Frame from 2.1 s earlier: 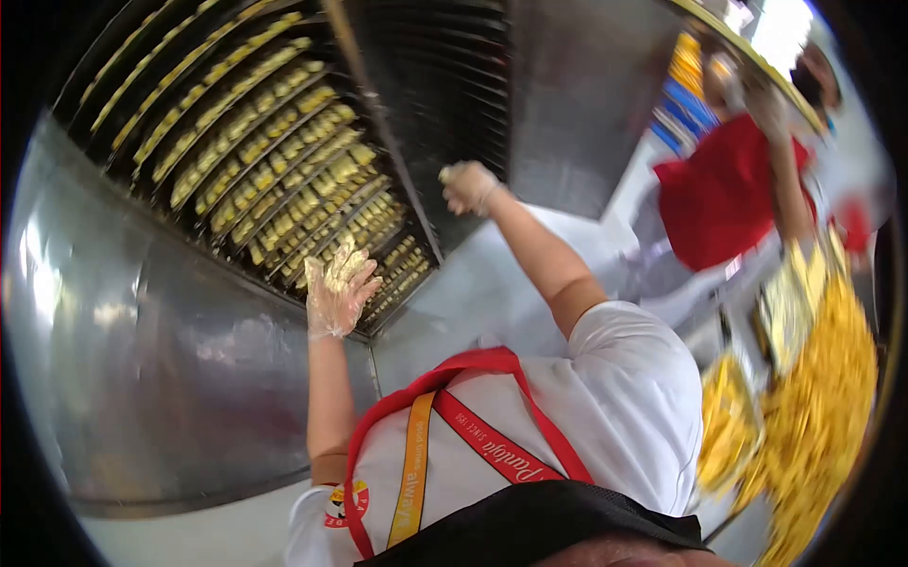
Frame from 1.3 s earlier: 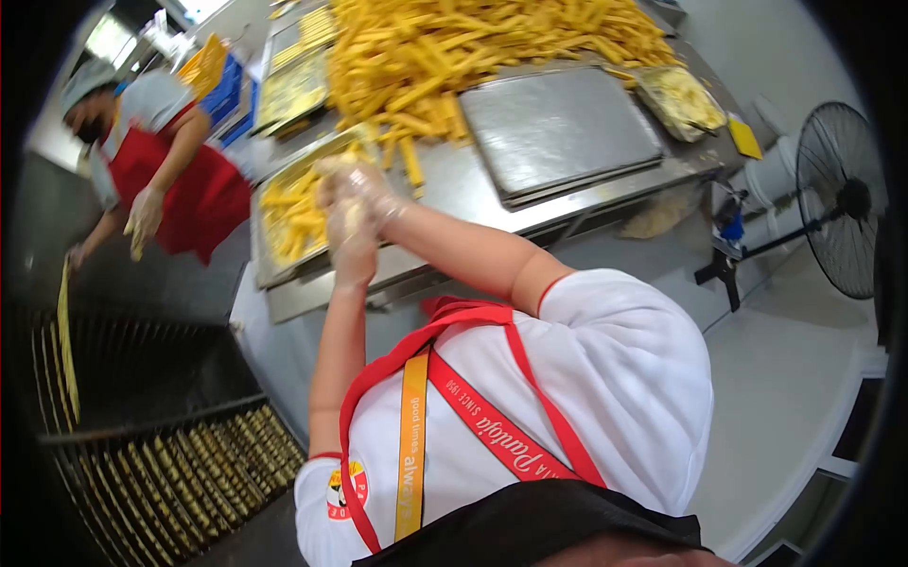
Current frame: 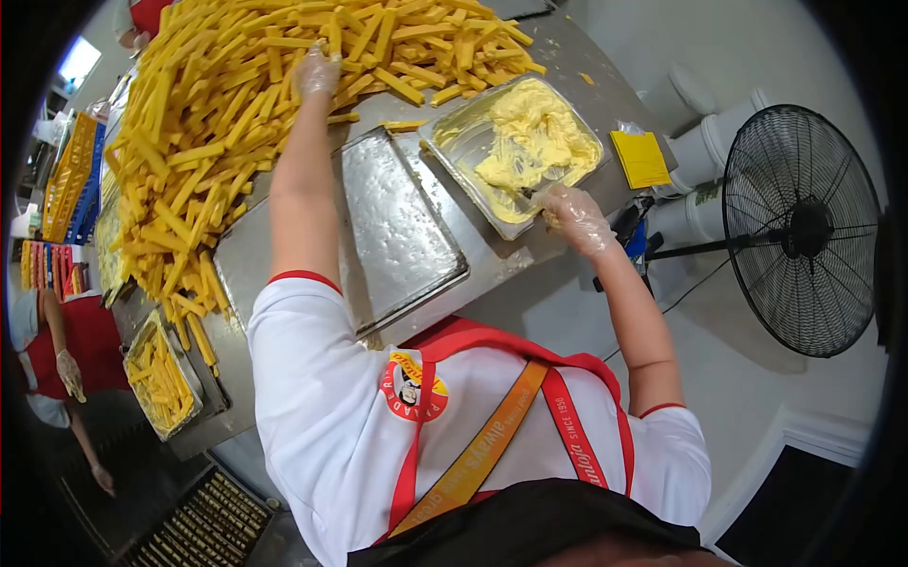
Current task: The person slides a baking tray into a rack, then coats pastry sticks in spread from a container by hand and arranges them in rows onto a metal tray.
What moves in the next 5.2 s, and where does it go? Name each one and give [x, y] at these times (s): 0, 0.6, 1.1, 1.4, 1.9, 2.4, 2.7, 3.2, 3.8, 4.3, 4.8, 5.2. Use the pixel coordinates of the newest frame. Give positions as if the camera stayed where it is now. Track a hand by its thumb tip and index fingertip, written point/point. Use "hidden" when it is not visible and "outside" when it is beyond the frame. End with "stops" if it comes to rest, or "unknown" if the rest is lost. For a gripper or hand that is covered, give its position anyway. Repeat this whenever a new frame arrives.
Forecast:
black-handled spatula: [533, 196] [551, 90] [585, 92] [560, 127] [558, 103] [562, 105] [556, 94] [550, 106] [532, 132] [549, 86] [560, 113] [568, 125]
yellow pastry stick: [335, 37] [393, 91] [503, 146] [500, 148] [495, 147] [495, 147] [508, 141] [327, 173] [222, 268] stops
yellow pastry stick: hidden hidden hidden hidden hidden hidden hidden hidden hidden [355, 88] [365, 87] [498, 128]
left hand: [337, 54]/[320, 45] [391, 98]/[381, 92] [510, 155]/[490, 135] [504, 155]/[485, 118] [491, 159]/[473, 126] [494, 158]/[481, 151] [501, 156]/[504, 148] [341, 209]/[323, 211] [240, 273]/[218, 281] [339, 107]/[334, 107] [355, 105]/[341, 96] [492, 138]/[477, 119]
right hand: [549, 214]/[539, 198] [530, 105]/[530, 99] [567, 96]/[566, 90] [549, 128]/[541, 119] [548, 106]/[539, 102] [544, 110]/[542, 106] [541, 97]/[537, 97] [538, 107]/[538, 105] [527, 129]/[524, 124] [533, 99]/[531, 93] [550, 115]/[547, 107] [560, 125]/[557, 117]

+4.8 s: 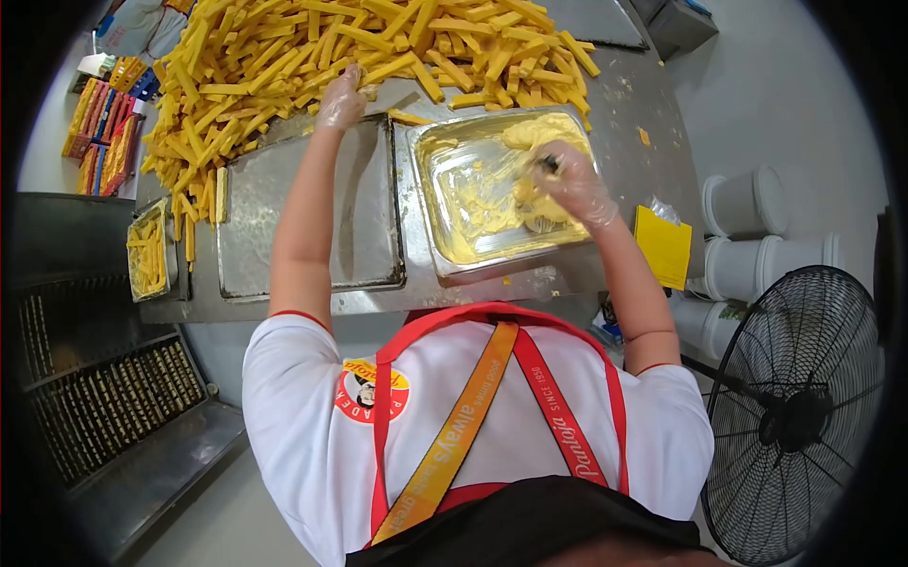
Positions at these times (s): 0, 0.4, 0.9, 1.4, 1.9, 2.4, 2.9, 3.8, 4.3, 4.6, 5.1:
black-handled spatula: [546, 167] [552, 183] [565, 143] [564, 148] [549, 153] [559, 167] [508, 187] [564, 141] [573, 158] [564, 157] [568, 151]
yellow pastry stick: [386, 69] [480, 158] [484, 169] [480, 171] [477, 171] [233, 189] stops
yellow pastry stick: hidden hidden hidden hidden hidden hidden hidden [359, 63] [486, 175] stops
left hand: [366, 86]/[360, 73] [464, 167]/[461, 141] [464, 185]/[457, 144] [460, 181]/[455, 155] [454, 189]/[445, 178] [235, 205]/[228, 208] [250, 177]/[232, 174] [351, 63]/[348, 52] [462, 183]/[459, 160] [463, 183]/[456, 150] [464, 191]/[461, 160]
right hand: [537, 164]/[540, 154] [546, 179]/[549, 169] [551, 144]/[554, 136] [551, 146]/[553, 134] [540, 153]/[542, 144] [546, 161]/[549, 157] [502, 186]/[503, 182] [545, 146]/[551, 137] [562, 166]/[565, 157] [555, 156]/[555, 145] [553, 154]/[555, 142]

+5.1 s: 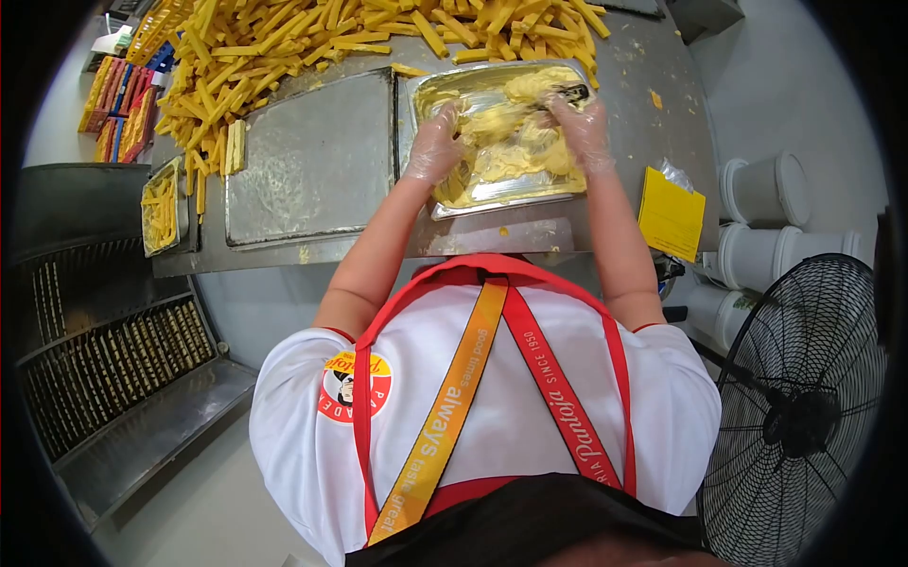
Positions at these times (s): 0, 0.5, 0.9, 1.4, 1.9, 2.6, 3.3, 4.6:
black-handled spatula: [565, 96] [566, 105] [562, 92] [597, 119] [584, 139] [546, 87] [551, 94] [547, 95]
yellow pastry stick: [484, 123] [482, 126] [485, 124] [307, 103] [249, 137] [244, 144] stops
yellow pastry stick: hidden hidden hidden hidden hidden hidden [429, 30] [473, 120]
left hand: [460, 136]/[457, 106] [463, 138]/[457, 122] [455, 140]/[463, 133] [303, 135]/[293, 138] [247, 159]/[240, 163] [413, 62]/[409, 42] [428, 53]/[413, 44] [445, 133]/[441, 101]
right hand: [547, 99]/[551, 87] [550, 102]/[556, 93] [545, 92]/[550, 83] [586, 115]/[591, 112] [580, 135]/[583, 128] [517, 96]/[523, 93] [532, 108]/[538, 101] [528, 99]/[533, 95]

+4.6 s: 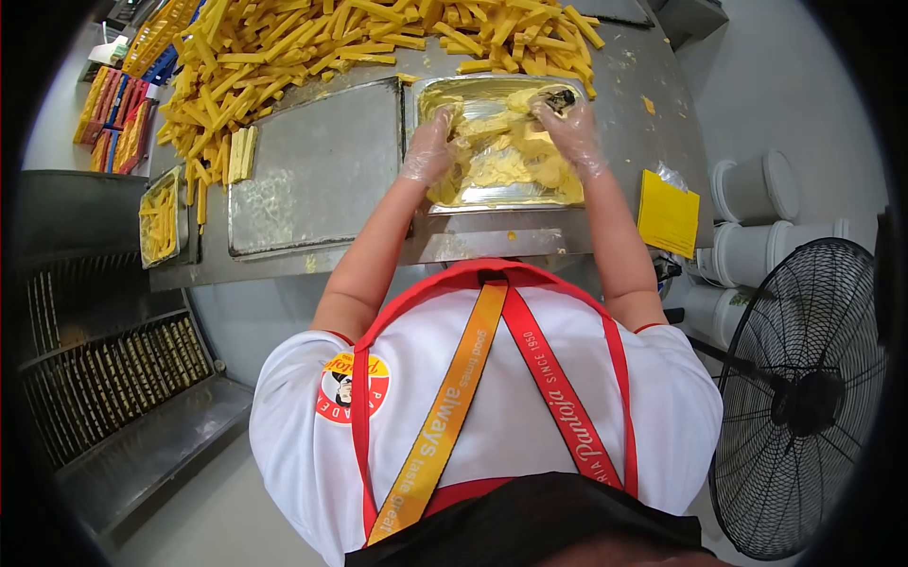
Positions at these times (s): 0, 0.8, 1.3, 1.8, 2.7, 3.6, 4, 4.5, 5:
black-handled spatula: [553, 102] [554, 101] [543, 92] [559, 108] [508, 126] [535, 107] [569, 103] [562, 110] [552, 113]
yellow pastry stick: [480, 128] [477, 128] [480, 129] [404, 112] [258, 148] stops
yellow pastry stick: hidden hidden hidden hidden hidden [387, 49] [493, 141] [482, 133] [481, 132]
left hand: [454, 140]/[449, 110] [451, 140]/[455, 121] [449, 145]/[458, 134] [382, 139]/[371, 131] [304, 114]/[284, 103] [366, 63]/[362, 50] [468, 149]/[466, 133] [463, 141]/[454, 112] [466, 143]/[457, 138]
right hand: [536, 106]/[539, 103] [535, 103]/[536, 99] [529, 93]/[530, 92] [539, 105]/[544, 104] [505, 122]/[511, 114] [521, 121]/[527, 116] [552, 112]/[558, 104] [542, 112]/[543, 106] [536, 114]/[537, 111]

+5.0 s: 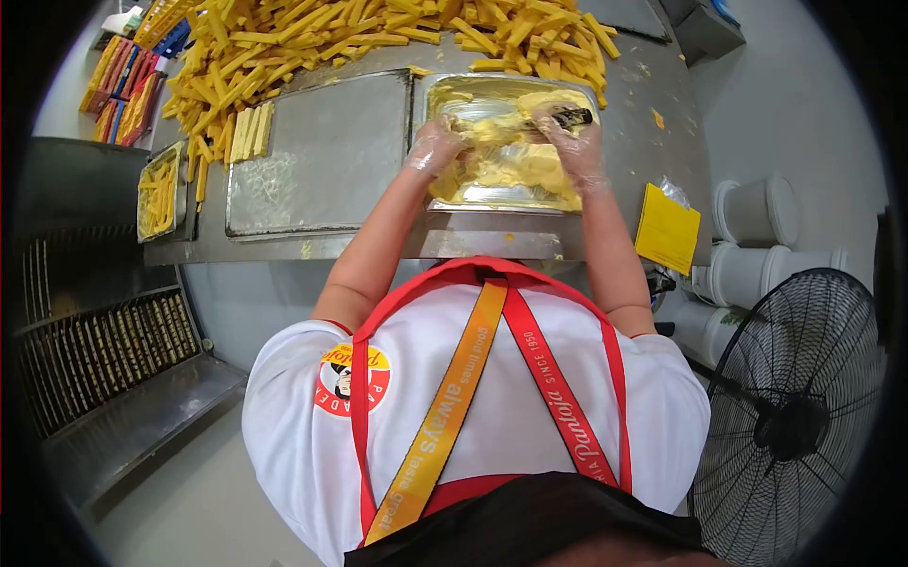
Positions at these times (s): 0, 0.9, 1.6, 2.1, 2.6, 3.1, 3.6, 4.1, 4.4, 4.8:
black-handled spatula: [563, 119] [529, 148] [519, 126] [535, 121] [569, 117] [560, 114] [566, 119] [567, 126] [574, 111] [574, 120]
yellow pastry stick: [490, 132] [274, 124] stops
yellow pastry stick: hidden hidden [214, 79] [350, 73] [494, 133] [491, 127] [487, 135] [491, 134] [495, 132] [439, 110]
left hand: [473, 141]/[465, 135] [267, 148]/[252, 147] [228, 97]/[226, 93] [332, 92]/[326, 77] [466, 142]/[461, 114] [472, 142]/[466, 111] [468, 143]/[459, 125] [470, 146]/[467, 132] [462, 146]/[471, 136] [412, 130]/[405, 124]
right hand: [547, 119]/[548, 115] [517, 147]/[521, 139] [516, 121]/[523, 115] [524, 131]/[532, 122] [556, 126]/[561, 115] [540, 116]/[541, 113] [544, 118]/[546, 110] [546, 123]/[553, 117] [553, 112]/[557, 113] [552, 121]/[557, 118]

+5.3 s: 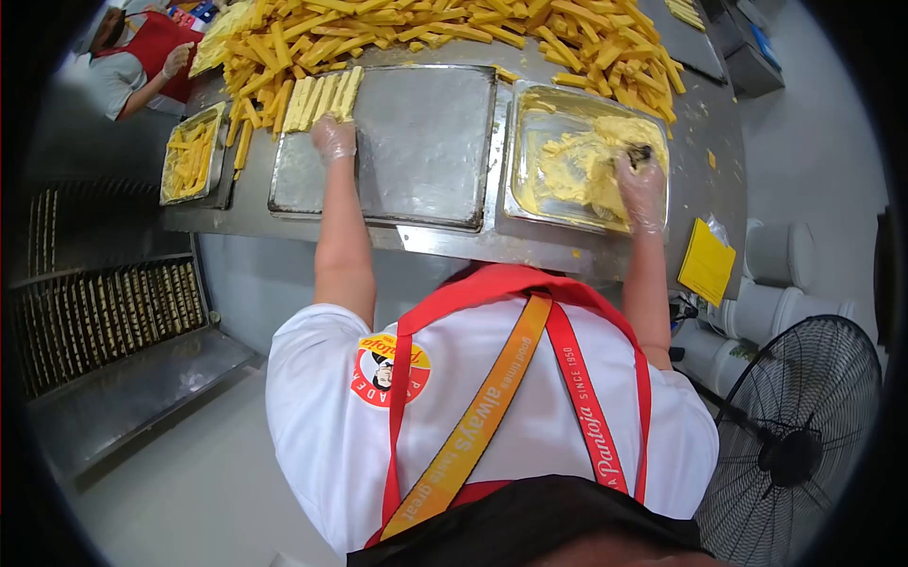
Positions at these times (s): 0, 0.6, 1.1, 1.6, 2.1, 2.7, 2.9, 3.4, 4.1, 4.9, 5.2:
black-handled spatula: [637, 155] [601, 145] [561, 159] [548, 187] [560, 194] [648, 198] [668, 159] [658, 192] [670, 162] [651, 154] [654, 151]
yellow pastry stick: hidden hidden hidden hidden hidden hidden hidden [609, 50] [573, 149] [571, 150] [565, 151]
left hand: [344, 122]/[335, 120] [473, 128]/[455, 125] [521, 143]/[510, 138] [520, 144]/[509, 139] [523, 143]/[512, 131] [520, 141]/[508, 121] [516, 137]/[500, 116] [612, 65]/[592, 45] [552, 152]/[550, 139] [546, 151]/[548, 127] [541, 153]/[537, 135]
right hand: [618, 155]/[625, 149] [592, 141]/[597, 135] [559, 159]/[564, 149] [549, 182]/[557, 174] [554, 196]/[561, 190] [645, 207]/[645, 196] [655, 170]/[659, 159] [649, 198]/[652, 183] [655, 153]/[662, 148] [632, 148]/[630, 145] [634, 147]/[634, 142]

